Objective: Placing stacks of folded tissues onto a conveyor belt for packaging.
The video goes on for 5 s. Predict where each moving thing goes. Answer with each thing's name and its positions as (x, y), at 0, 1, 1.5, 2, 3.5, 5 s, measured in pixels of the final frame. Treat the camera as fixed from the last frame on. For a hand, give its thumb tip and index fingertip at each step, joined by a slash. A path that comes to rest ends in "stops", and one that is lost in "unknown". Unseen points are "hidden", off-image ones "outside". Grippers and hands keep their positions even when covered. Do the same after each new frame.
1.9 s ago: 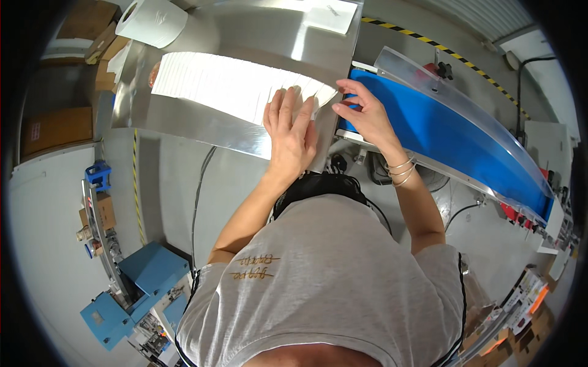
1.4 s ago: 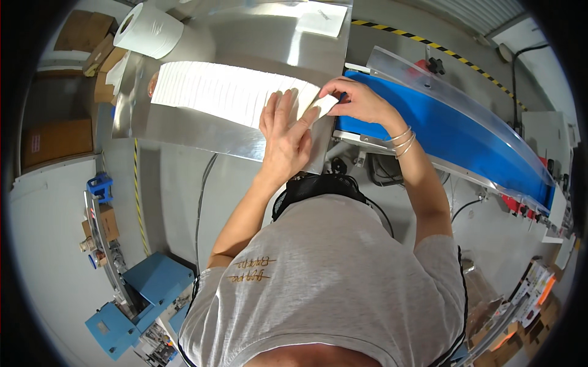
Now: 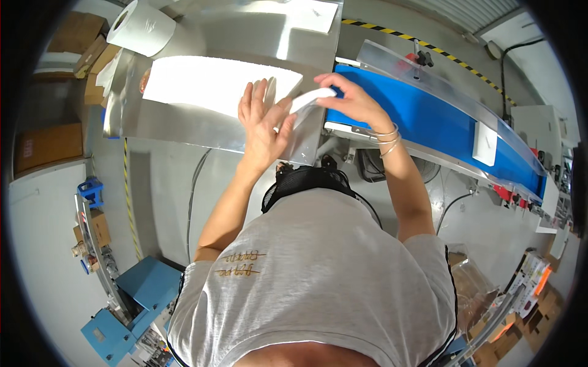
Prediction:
folded white tissue stack: (310, 99) (497, 132) (497, 132) (497, 132) hidden hidden
folded white tissue stack: hidden (307, 92) (425, 110) (425, 110) (425, 110) hidden
folded white tissue stack: hidden hidden (253, 77) (379, 92) (502, 146) hidden
folded white tissue stack: hidden hidden hidden hidden (276, 93) (488, 141)
left hand: (287, 117)/(290, 102) (276, 113)/(279, 95) (268, 114)/(275, 97) (261, 109)/(264, 90) (252, 108)/(255, 93) (240, 104)/(244, 87)
right hand: (320, 101)/(320, 89) (320, 92)/(319, 82) (344, 91)/(349, 65) (401, 91)/(406, 96) (291, 94)/(289, 78) (398, 86)/(419, 85)

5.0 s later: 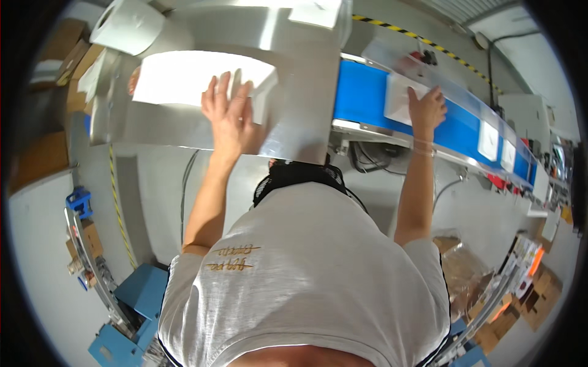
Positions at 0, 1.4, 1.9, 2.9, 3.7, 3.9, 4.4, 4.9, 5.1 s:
folded white tissue stack: (404, 100) (511, 156) (511, 156) hidden hidden hidden hidden hidden hidden
folded white tissue stack: hidden (262, 95) (522, 162) (522, 162) (522, 162) (522, 162) (522, 162) (522, 162) hidden
folded white tissue stack: hidden hidden (240, 82) (486, 139) stops
folded white tissue stack: hidden hidden hidden (214, 81) (401, 103) stops
folded white tissue stack: hidden hidden hidden hidden (229, 79) (231, 80) (375, 92) (400, 100) (400, 100)
folded white tissue stack: hidden hidden hidden hidden hidden hidden (230, 84) (252, 78) (304, 81)
left hand: (247, 104)/(252, 85) (240, 99)/(240, 81) (235, 101)/(240, 86) (228, 101)/(234, 87) (222, 100)/(226, 85) (223, 96)/(224, 81) (214, 96)/(216, 80) (216, 94)/(214, 82) (209, 93)/(207, 75)
right hand: (403, 85)/(422, 84) (299, 81)/(298, 67) (329, 78)/(332, 60) (316, 80)/(319, 58) (312, 80)/(316, 59) (258, 79)/(254, 59) (389, 80)/(405, 79) (264, 67)/(266, 60) (322, 64)/(322, 66)

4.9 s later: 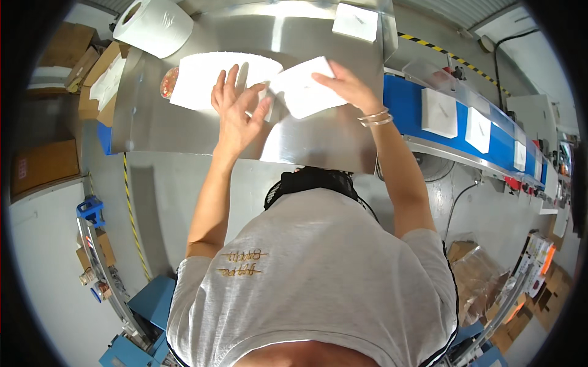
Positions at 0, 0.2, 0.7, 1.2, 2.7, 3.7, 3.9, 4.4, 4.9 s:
folded white tissue stack: (308, 87) (354, 93) (431, 109) (486, 132) (486, 132) hidden hidden hidden hidden
folded white tissue stack: hidden hidden hidden (286, 79) (526, 150) (526, 150) (526, 150) hidden hidden
folded white tissue stack: hidden hidden hidden hidden (253, 76) (515, 139) stops
folded white tissue stack: hidden hidden hidden hidden hidden (235, 70) (241, 74) (391, 96) (462, 115)
left hand: (267, 101)/(264, 88) (258, 99)/(257, 81) (249, 104)/(253, 86) (259, 103)/(263, 88) (241, 104)/(246, 87) (235, 102)/(240, 85) (238, 102)/(243, 87) (224, 99)/(224, 77) (229, 103)/(236, 83)
right hand: (313, 77)/(311, 70) (364, 77)/(361, 78) (438, 98)/(449, 99) (291, 90)/(287, 71) (404, 89)/(419, 82) (395, 82)/(411, 74) (284, 87)/(281, 66) (406, 91)/(409, 94) (294, 85)/(291, 63)

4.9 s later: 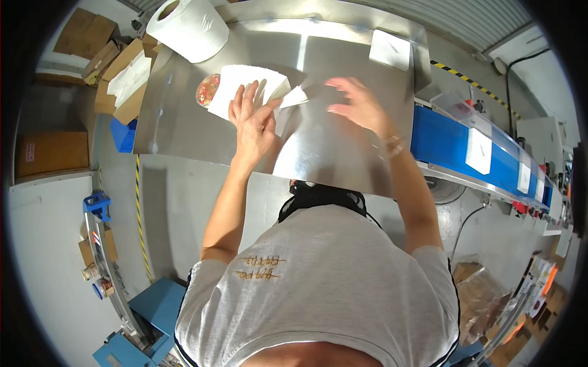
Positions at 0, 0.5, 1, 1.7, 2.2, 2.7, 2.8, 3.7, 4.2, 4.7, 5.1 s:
folded white tissue stack: (291, 99) (396, 124) (531, 174) (531, 174) (531, 174) (531, 174) (531, 174) hidden hidden hidden hidden
folded white tissue stack: hidden hidden (281, 98) (436, 128) (513, 170) (513, 170) (513, 170) (513, 170) (513, 170) hidden hidden
folded white tissue stack: hidden hidden hidden hidden (286, 85) (440, 131) (446, 130) (529, 167) stops
folded white tissue stack: hidden hidden hidden hidden hidden hidden hidden (407, 119) (538, 176) stops
folded white tissue stack: hidden hidden hidden hidden hidden hidden hidden hidden (255, 88) (345, 96) (460, 138)
folded white tissue stack: hidden hidden hidden hidden hidden hidden hidden hidden hidden (232, 78) (340, 108)
left hand: (267, 118)/(277, 100) (257, 110)/(258, 93) (258, 115)/(268, 102) (251, 106)/(255, 87) (257, 106)/(259, 87) (239, 106)/(242, 90) (241, 107)/(246, 90) (233, 104)/(236, 86) (238, 108)/(245, 96) (235, 101)/(221, 80) (324, 133)/(326, 108)
right hand: (332, 107)/(330, 85) (405, 112)/(405, 115) (343, 107)/(343, 83) (443, 122)/(452, 123) (290, 98)/(286, 76) (440, 123)/(446, 120) (453, 124)/(467, 124) (420, 117)/(423, 116) (330, 99)/(330, 78) (336, 88)/(338, 88) (455, 128)/(456, 132)

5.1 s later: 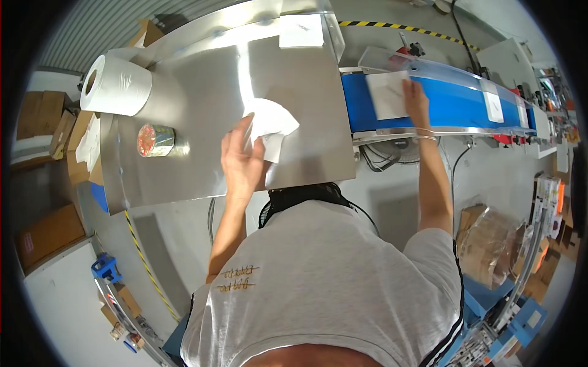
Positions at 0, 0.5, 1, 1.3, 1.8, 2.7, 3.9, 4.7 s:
folded white tissue stack: (389, 95) (492, 110) (492, 110) (492, 110) (492, 110) hidden hidden hidden
folded white tissue stack: (285, 127) (281, 123) (310, 124) (412, 97) (463, 104) (463, 104) hidden hidden
folded white tissue stack: (276, 117) (273, 115) (275, 114) (278, 118) (278, 121) (276, 121) (435, 100) (435, 100)
folded white tissue stack: (261, 112) (258, 112) (262, 114) (264, 111) (261, 115) (256, 115) (285, 120) (296, 115)
left hand: (255, 141)/(247, 118) (266, 144)/(268, 125) (266, 143)/(257, 125) (260, 141)/(260, 125) (257, 145)/(262, 125) (258, 141)/(266, 127) (256, 131)/(255, 112) (289, 131)/(273, 114)
right hand: (402, 82)/(406, 86) (400, 85)/(411, 72) (322, 111)/(317, 99) (419, 94)/(429, 85) (299, 121)/(293, 93) (288, 127)/(276, 109) (366, 107)/(376, 72) (308, 130)/(306, 93)

